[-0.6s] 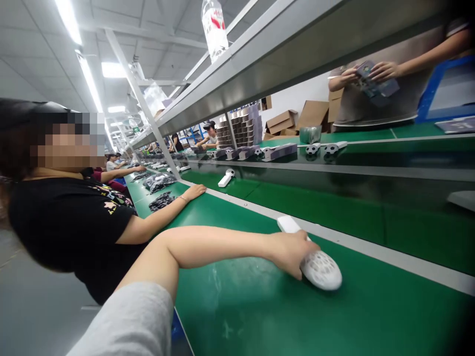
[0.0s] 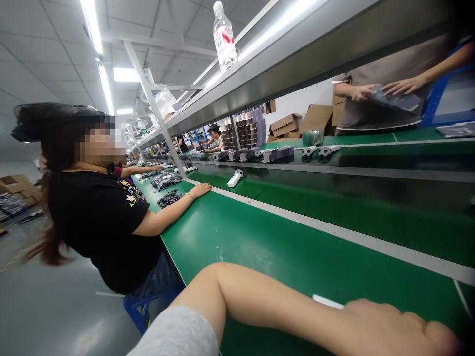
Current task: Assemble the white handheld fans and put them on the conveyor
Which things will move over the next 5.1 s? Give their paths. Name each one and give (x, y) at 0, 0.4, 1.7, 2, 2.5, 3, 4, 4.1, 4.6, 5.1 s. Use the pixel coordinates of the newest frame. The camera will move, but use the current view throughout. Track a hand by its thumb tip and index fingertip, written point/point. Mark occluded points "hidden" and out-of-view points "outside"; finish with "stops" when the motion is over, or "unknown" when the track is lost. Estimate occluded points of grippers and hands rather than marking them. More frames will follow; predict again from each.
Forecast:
white soccer-ball handheld fan: (394, 310) outside outside outside outside outside outside outside outside outside

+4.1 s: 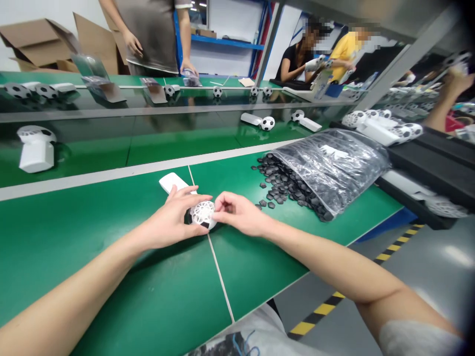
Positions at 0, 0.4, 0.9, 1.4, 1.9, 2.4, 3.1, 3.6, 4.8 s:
white soccer-ball handheld fan: (194, 206) (199, 205) (192, 203) (192, 203) (193, 204) (198, 213) (205, 197) (203, 199) (203, 205)
black pentagon patch: (205, 225) (193, 228) hidden hidden hidden hidden hidden hidden hidden
black pentagon patch: hidden hidden (207, 217) (196, 213) (195, 214) (190, 237) (215, 212) (205, 220) hidden
black pentagon patch: hidden hidden hidden hidden hidden (264, 184) (228, 208) (225, 213) hidden
left hand: (209, 230)/(212, 202) (211, 235)/(215, 204) (189, 230)/(203, 203) (198, 222)/(202, 201) (199, 216)/(200, 204) (202, 245)/(207, 207) (222, 221)/(216, 190) (204, 226)/(218, 195) outside/(80, 347)
right hand: (215, 215)/(221, 210) (239, 205)/(234, 202) (212, 216)/(207, 219) (197, 214)/(199, 216) (193, 217)/(199, 206) (267, 184)/(264, 184) (231, 207)/(228, 209) (228, 212)/(227, 212) (198, 187)/(187, 191)

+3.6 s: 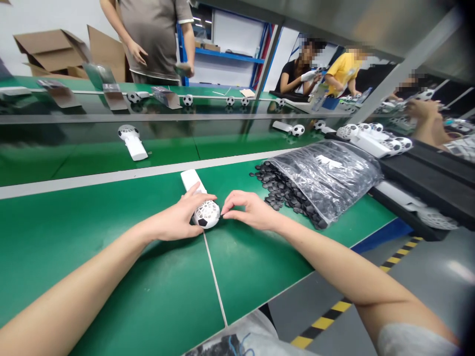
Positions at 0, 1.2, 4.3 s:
left hand: (202, 228)/(216, 199) outside/(77, 342) unknown
right hand: (225, 215)/(224, 216) (197, 191)/(187, 195) unknown

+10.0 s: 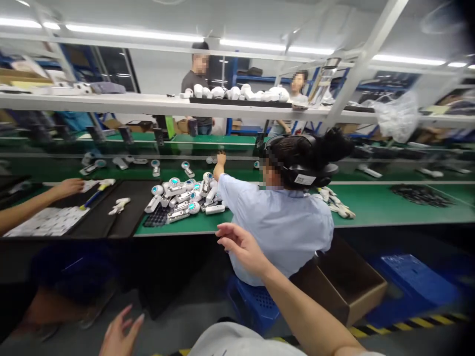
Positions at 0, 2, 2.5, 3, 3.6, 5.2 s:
white charging cable plug: hidden hidden (257, 182) (244, 191) (248, 203) hidden

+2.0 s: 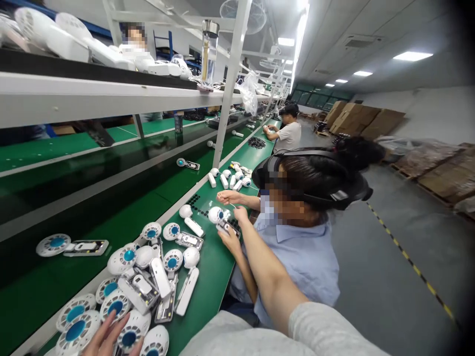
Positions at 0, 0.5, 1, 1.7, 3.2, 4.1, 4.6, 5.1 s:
white charging cable plug: hidden (215, 205) (229, 236) (223, 238) hidden hidden (213, 198) (213, 207)
white open-handled fan with blue center: hidden hidden hidden (123, 220) hidden (193, 174) (211, 181) (212, 180)

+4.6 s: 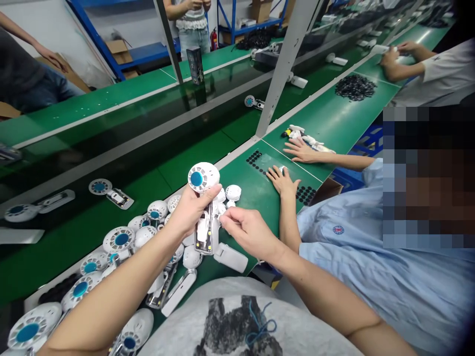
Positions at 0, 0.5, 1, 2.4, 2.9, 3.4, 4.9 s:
white charging cable plug: (221, 213) (214, 234) (199, 265) (204, 258) (198, 243) (194, 231) (153, 265)
white open-handled fan with blue center: (205, 205) (199, 216) (150, 300) (135, 192) (140, 167) stops
white open-handled fan with blue center: (41, 206) (41, 206) (41, 206) (41, 206) (77, 196) (103, 188) (189, 226)
left hand: (222, 186)/(216, 183) (221, 198)/(215, 187) (201, 237)/(192, 211) (152, 173)/(152, 176) unknown
right hand: (222, 219)/(231, 233) (216, 227)/(228, 242) (198, 270)/(207, 289) (209, 251)/(212, 264) (224, 197)/(219, 196) (152, 189)/(163, 195) (149, 273)/(156, 279)

